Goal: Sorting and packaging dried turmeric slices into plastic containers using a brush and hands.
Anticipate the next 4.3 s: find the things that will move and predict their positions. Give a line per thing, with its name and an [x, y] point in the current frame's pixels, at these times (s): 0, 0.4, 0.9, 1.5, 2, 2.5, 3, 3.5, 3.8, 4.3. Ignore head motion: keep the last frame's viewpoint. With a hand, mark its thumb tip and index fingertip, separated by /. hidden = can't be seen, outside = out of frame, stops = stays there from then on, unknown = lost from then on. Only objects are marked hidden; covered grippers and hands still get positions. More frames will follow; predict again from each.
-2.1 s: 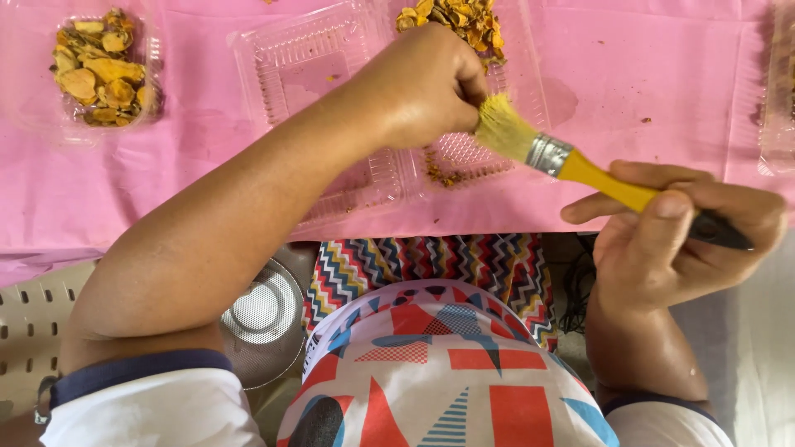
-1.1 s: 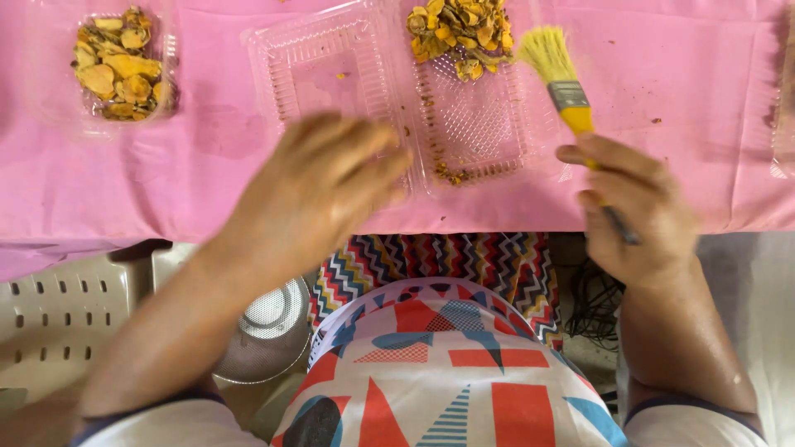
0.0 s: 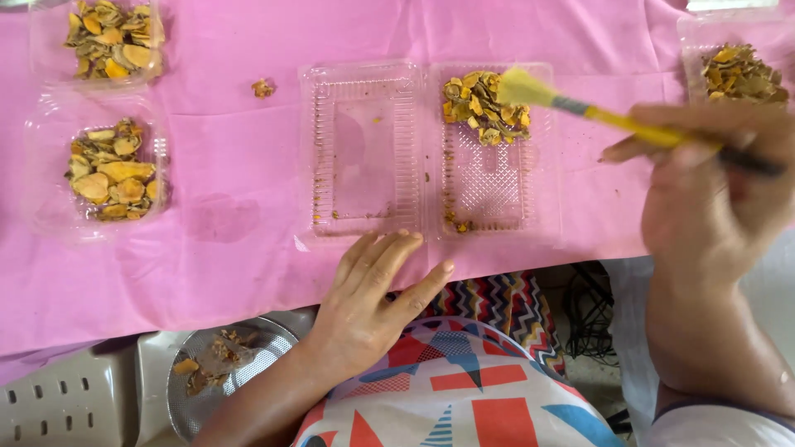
yellow paintbrush: [621, 120] [431, 20] [320, 79] [398, 46] [326, 146] [490, 199] [594, 159] [482, 119] [465, 95] [458, 103]
clear rectangular clamshell container: [426, 151] [426, 151] [410, 146] [442, 178] [428, 144] [449, 170] [491, 126] [489, 137] stops
left hand: [414, 276]/[443, 262] [351, 277]/[352, 258] [278, 295]/[282, 275] [308, 276]/[314, 257] [293, 281]/[301, 264] [294, 272]/[293, 253] [362, 224]/[363, 187] [367, 101]/[362, 37] [372, 117]/[357, 53] [347, 99]/[337, 39]
right hand: [678, 154]/[685, 126] [433, 84]/[404, 68] [331, 150]/[329, 152] [362, 114]/[360, 105] [351, 204]/[356, 203] [496, 283]/[481, 253] [579, 214]/[573, 208] [537, 150]/[497, 142] [497, 113]/[485, 107] outside/[697, 9]

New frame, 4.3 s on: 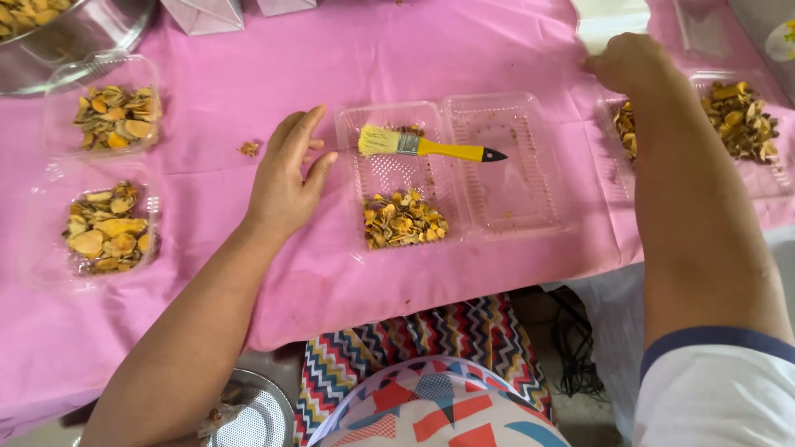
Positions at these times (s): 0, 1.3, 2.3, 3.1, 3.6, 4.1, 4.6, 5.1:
small clear plastic bag: [611, 31] [382, 90] [396, 65] [344, 117] [355, 132] [353, 108] [360, 145] [369, 115]
left hand: [331, 154]/[321, 108] [364, 107]/[344, 110] [266, 118]/[314, 52] [393, 169]/[352, 56] [384, 169]/[364, 76] [368, 161]/[338, 51] [377, 201]/[377, 103] [388, 180]/[337, 48]
right hand: [578, 59]/[617, 70] [441, 66]/[431, 67] [443, 12]/outside [359, 75]/[373, 85] [365, 104]/[369, 89] [387, 130]/[395, 142] [387, 176]/[388, 174] [393, 140]/[357, 127]

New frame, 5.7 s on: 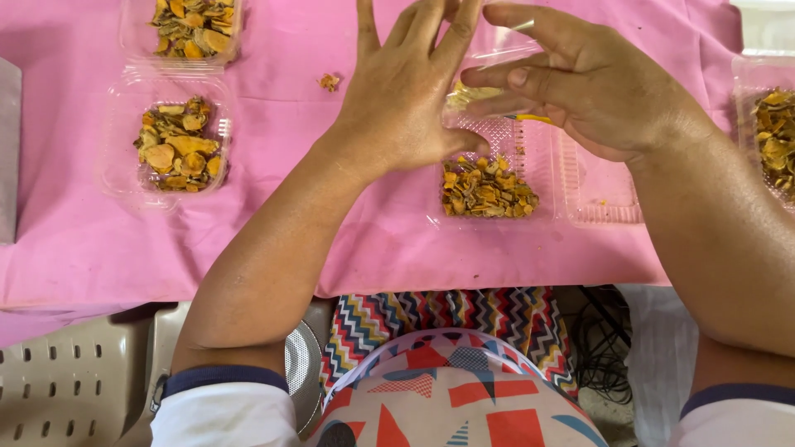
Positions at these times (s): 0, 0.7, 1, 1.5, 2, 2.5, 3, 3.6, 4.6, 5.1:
small clear plastic bag: [478, 84] [465, 96] [455, 113] [446, 113] [436, 108] [441, 108] [441, 109] [443, 111] [436, 102] [441, 94]
bunch of dried turmeric slices: hidden hidden [495, 182] [491, 167] [498, 159] [535, 109] [517, 110] [484, 81] hidden hidden
left hand: [481, 154]/outside [452, 148]/[473, 33] [452, 165]/[484, 49] [450, 158]/[479, 38] [453, 163]/[476, 27] [440, 164]/[480, 24] [454, 153]/[487, 20] [457, 162]/[489, 7] [445, 134]/[438, 62] [452, 148]/outside
right hand: [509, 79]/[485, 22] [548, 92]/[532, 66] [516, 206]/[486, 175] [500, 179]/[478, 151] [508, 161]/[492, 147] [555, 110]/[525, 96] [519, 126]/[500, 103] [466, 104]/[486, 67] [496, 98]/[497, 74] [552, 253]/[528, 259]

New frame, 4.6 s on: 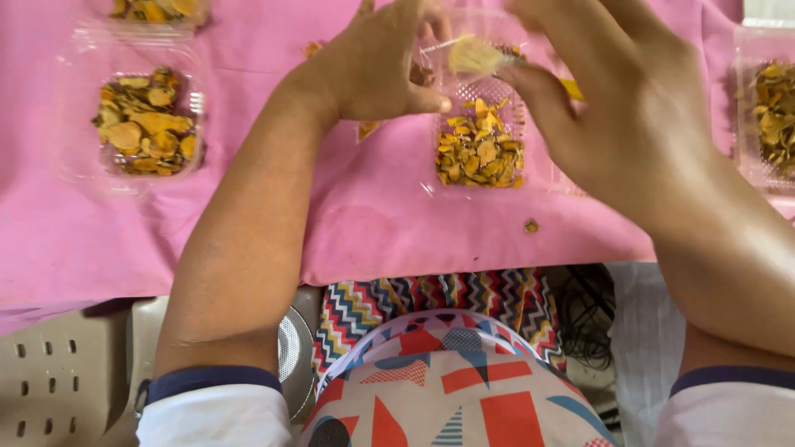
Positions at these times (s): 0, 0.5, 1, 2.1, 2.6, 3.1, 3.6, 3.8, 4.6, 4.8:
small clear plastic bag: [437, 75] [443, 65] [441, 68] [436, 70] [434, 74] [431, 74] [431, 70] [431, 69] [435, 56] [425, 50]
bunch of dried turmeric slices: hidden hidden hidden hidden [489, 150] [488, 137] [576, 46] [533, 24] hidden hidden
left hand: [446, 110]/[441, 29] [453, 125]/outside [451, 125]/outside [440, 136]/outside [435, 135]/[473, 10] [430, 136]/[478, 0] [436, 136]/outside [434, 137]/[465, 4] [436, 109]/outside [426, 91]/outside
right hand: [509, 70]/[512, 41] [555, 234]/[531, 241] [530, 17]/outside [530, 37]/[492, 4] [544, 101]/[536, 81] [494, 143]/[476, 129] [572, 58]/[563, 20] [530, 39]/[520, 1] [562, 52]/[550, 57] [501, 141]/[494, 105]

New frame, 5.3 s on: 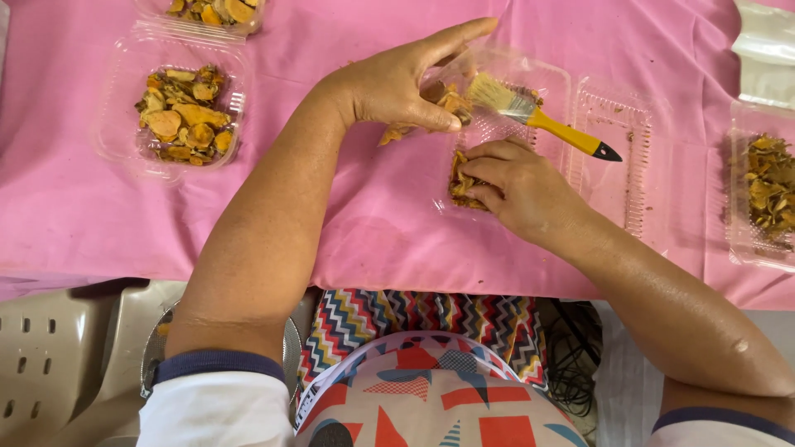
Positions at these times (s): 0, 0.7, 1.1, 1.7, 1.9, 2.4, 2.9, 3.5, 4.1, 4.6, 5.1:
small clear plastic bag: [450, 92] [465, 90] [458, 94] [454, 87] [452, 80] [456, 64] [446, 67] [451, 63] [453, 64] [446, 60] [445, 45]
bunch of dried turmeric slices: [470, 178] [538, 79] [484, 84] hidden hidden hidden hidden hidden hidden hidden hidden
left hand: [449, 124]/[492, 23] [456, 131]/[496, 35] [458, 135]/[507, 64] [478, 118]/[517, 35] [467, 114]/[503, 26] [464, 117]/outside [452, 92]/[475, 1] [433, 84]/[457, 13] [430, 80]/[456, 49] [423, 75]/[461, 15] [423, 46]/[433, 1]
right hand: [473, 189]/[459, 169] [529, 89]/[533, 66] [494, 83]/[496, 72] [493, 118]/[482, 52] [486, 89]/[472, 75] [488, 19]/[490, 27] [538, 82]/[565, 45] [558, 196]/[523, 197] [477, 191]/[457, 167] [482, 193]/[454, 180] [478, 191]/[456, 178]

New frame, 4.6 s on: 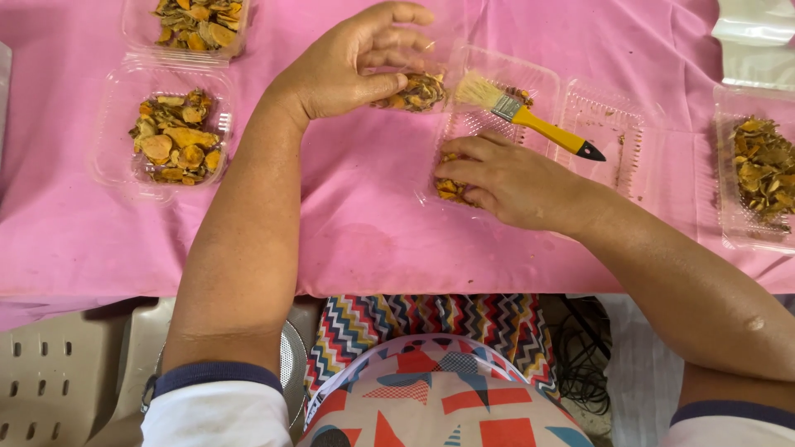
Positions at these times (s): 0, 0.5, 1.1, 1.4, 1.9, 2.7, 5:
small clear plastic bag: [416, 68] [414, 54] [421, 53] [423, 47] [423, 47] [406, 27] [420, 46]
left hand: [396, 84]/[426, 24] [394, 56]/[397, 14] [408, 44]/[408, 45] [411, 36]/[406, 12] [371, 34]/[393, 37] [397, 28]/outside [415, 62]/outside
right hand: [467, 194]/[438, 183] [463, 192]/[440, 181] [471, 178]/[451, 171] [474, 176]/[453, 168] [485, 172]/[458, 169] outside/[431, 2] outside/[447, 20]

